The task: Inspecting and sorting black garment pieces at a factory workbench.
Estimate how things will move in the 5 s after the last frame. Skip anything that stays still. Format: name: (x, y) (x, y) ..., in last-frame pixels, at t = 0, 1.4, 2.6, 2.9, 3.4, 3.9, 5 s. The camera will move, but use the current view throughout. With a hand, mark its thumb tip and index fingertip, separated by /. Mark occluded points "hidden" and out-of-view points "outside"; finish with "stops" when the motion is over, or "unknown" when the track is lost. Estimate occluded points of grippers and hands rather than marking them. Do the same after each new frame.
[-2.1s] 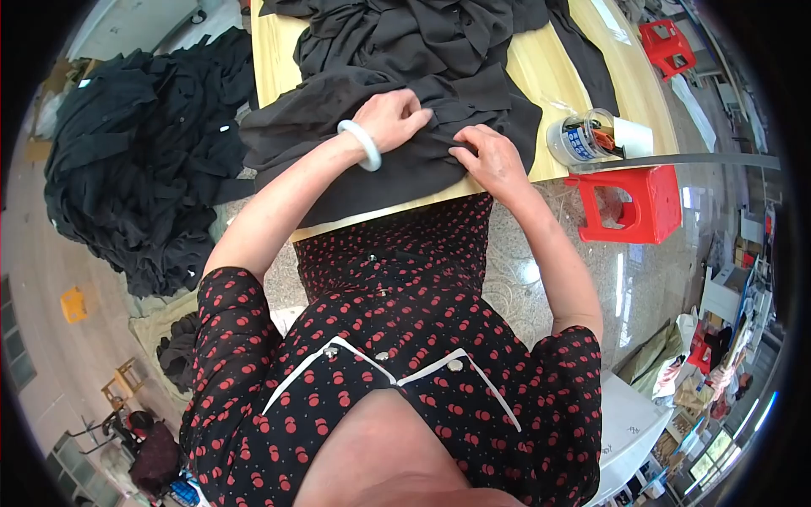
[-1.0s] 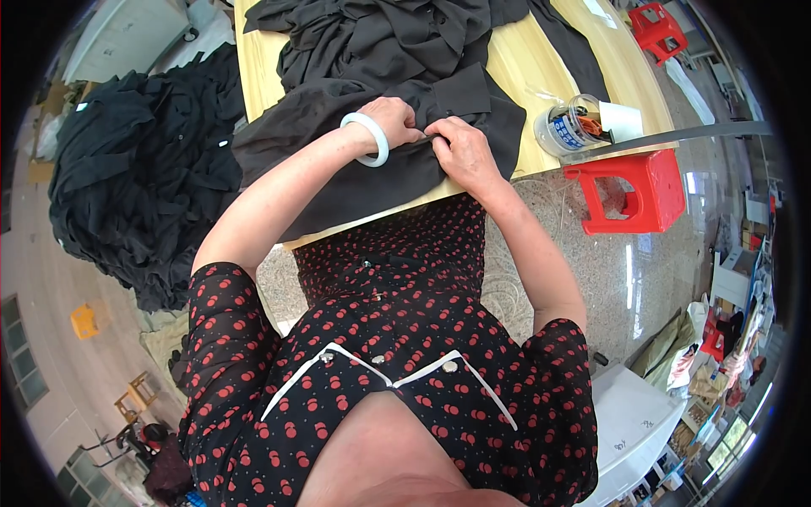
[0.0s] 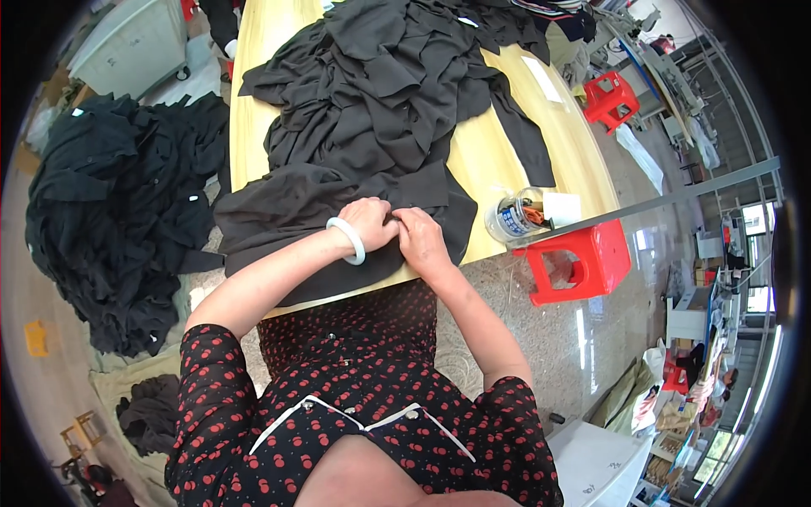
black button-up shirt: (342, 226) (341, 229) (337, 228) (335, 222) (319, 217) (316, 224) (96, 433)
left hand: (390, 220)/(382, 218) (409, 216)/(400, 205) (413, 214)/(407, 214) (417, 225)/(404, 224) (421, 220)/(413, 216) (414, 230)/(412, 223) unknown
right hand: (399, 223)/(397, 216) (428, 241)/(432, 235) (420, 226)/(423, 218) (427, 228)/(426, 219) (430, 225)/(429, 215) (421, 235)/(421, 226) (276, 242)/(271, 228)

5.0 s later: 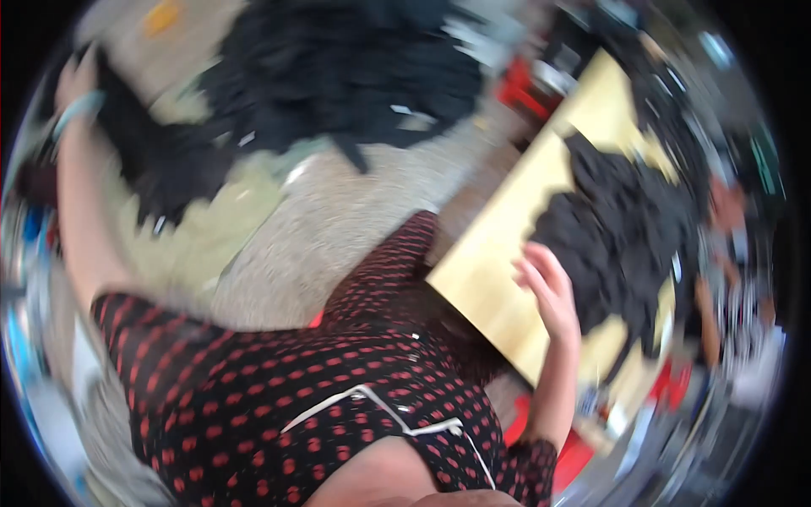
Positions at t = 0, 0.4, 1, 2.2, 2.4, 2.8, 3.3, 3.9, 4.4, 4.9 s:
black button-up shirt: (133, 127) (191, 173) stops
black button-up shirt: hidden (640, 215) (669, 232) (547, 287) (536, 285) (534, 288) (534, 291) (540, 279) (538, 281) (535, 295)
left hand: (86, 59)/(72, 63) (311, 63)/(311, 54) (632, 170)/(633, 168) (529, 234)/(527, 224) (533, 226)/(540, 220) (581, 268)/(577, 259) (560, 283)/(558, 267) (555, 286)/(549, 277) (560, 289)/(553, 284) (558, 292)/(554, 285)
right hand: (526, 265)/(523, 249) (641, 224)/(658, 229) (648, 244)/(648, 240) (633, 292)/(634, 291) (582, 292)/(578, 291) (563, 294)/(567, 290) (565, 298)/(568, 295) (557, 302)/(559, 298) (562, 301)/(565, 296) (561, 302)/(561, 302)

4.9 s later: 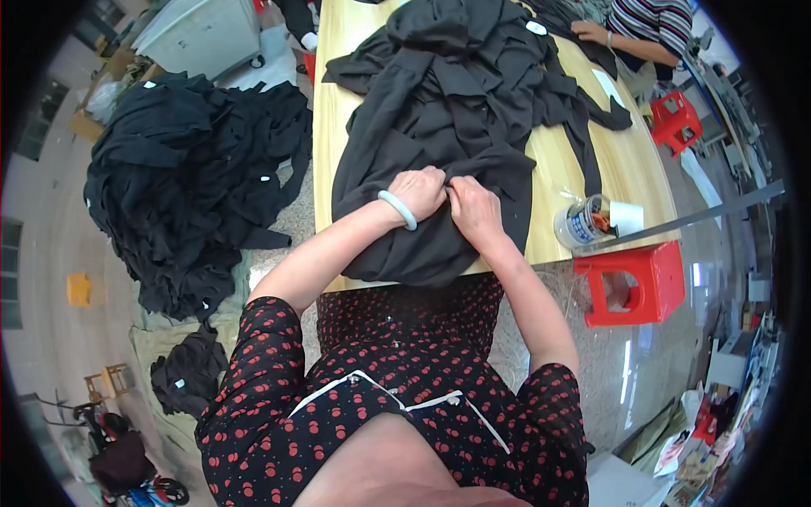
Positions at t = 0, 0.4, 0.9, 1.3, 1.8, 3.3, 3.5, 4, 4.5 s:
left hand: (441, 186)/(433, 185) (434, 181)/(429, 179) (423, 183)/(419, 174) (459, 189)/(456, 177) (461, 187)/(455, 180) (464, 194)/(459, 190) (459, 194)/(457, 189) (455, 189)/(454, 185) (482, 196)/(462, 181)
right hand: (452, 190)/(455, 189) (454, 186)/(453, 179) (457, 210)/(462, 201) (471, 204)/(468, 197) (468, 199)/(468, 195) (476, 194)/(473, 189) (477, 190)/(473, 184) (466, 191)/(466, 187) (486, 213)/(493, 214)

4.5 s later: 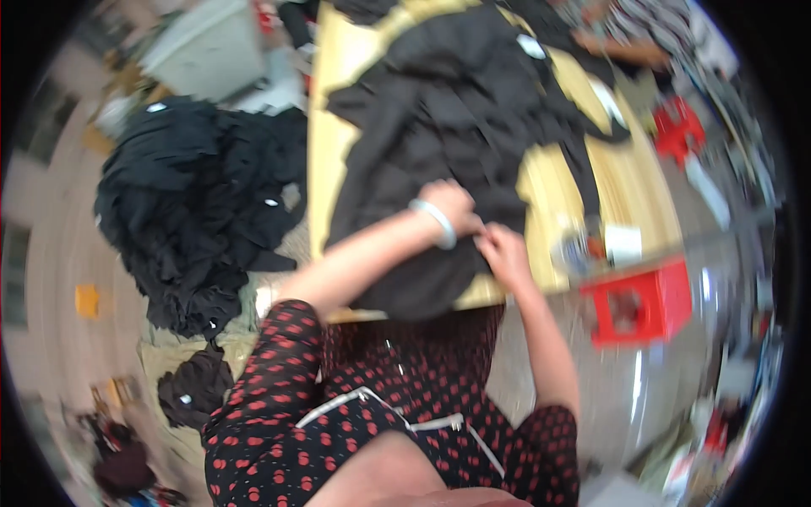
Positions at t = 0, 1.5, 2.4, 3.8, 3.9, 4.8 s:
black button-up shirt: (421, 241) (425, 237) (394, 241) (399, 248) (401, 248) (391, 266)
left hand: (476, 223)/(456, 209) (464, 214)/(453, 212) (473, 213)/(468, 214) (470, 222)/(464, 220) (469, 222)/(464, 220) (454, 233)/(461, 209)
right hand: (479, 241)/(487, 241) (478, 213)/(477, 209) (476, 221)/(479, 215) (480, 223)/(478, 216) (480, 223)/(478, 216) (467, 235)/(463, 229)

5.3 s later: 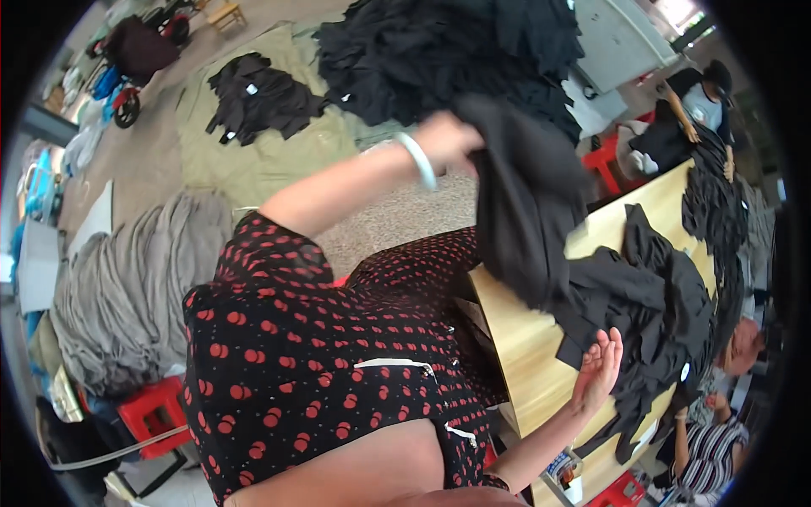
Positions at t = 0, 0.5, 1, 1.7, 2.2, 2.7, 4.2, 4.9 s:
black button-up shirt: (526, 196) outside (358, 108) stops
black button-up shirt: (688, 309) (688, 309) (686, 313) (661, 311) (646, 404) (581, 324) stops
left hand: (480, 161)/(488, 147) outside (498, 131)/(504, 121) (666, 332)/(673, 298) (716, 316)/(712, 315) (638, 284)/(640, 277) unknown
right hand: (615, 344)/(615, 327) (615, 341)/(614, 334) (679, 307)/(683, 327) (597, 335)/(603, 342) (633, 492)/(639, 487) (657, 465)/(666, 460) (564, 391)/(574, 378) (568, 384)/(579, 370)

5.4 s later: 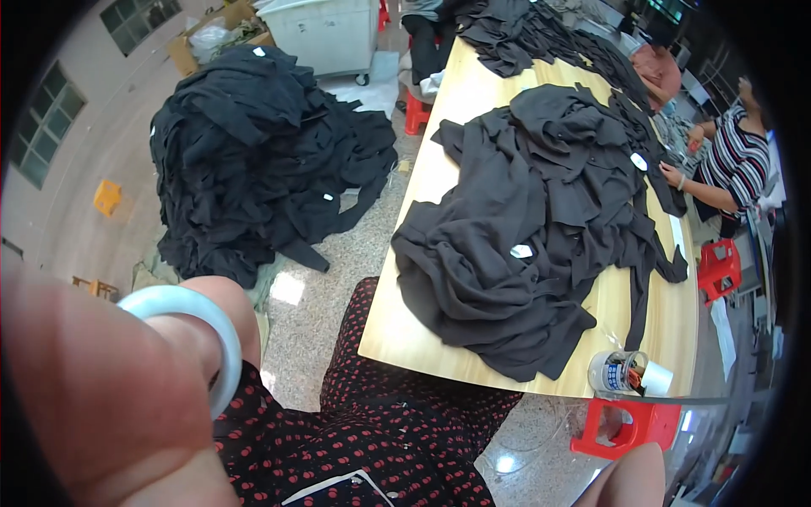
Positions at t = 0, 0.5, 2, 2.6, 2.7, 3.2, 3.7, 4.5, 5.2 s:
black button-up shirt: (488, 279) (488, 279) (501, 283) (466, 295) (463, 300) (495, 291) (482, 300) (475, 301) (479, 294)

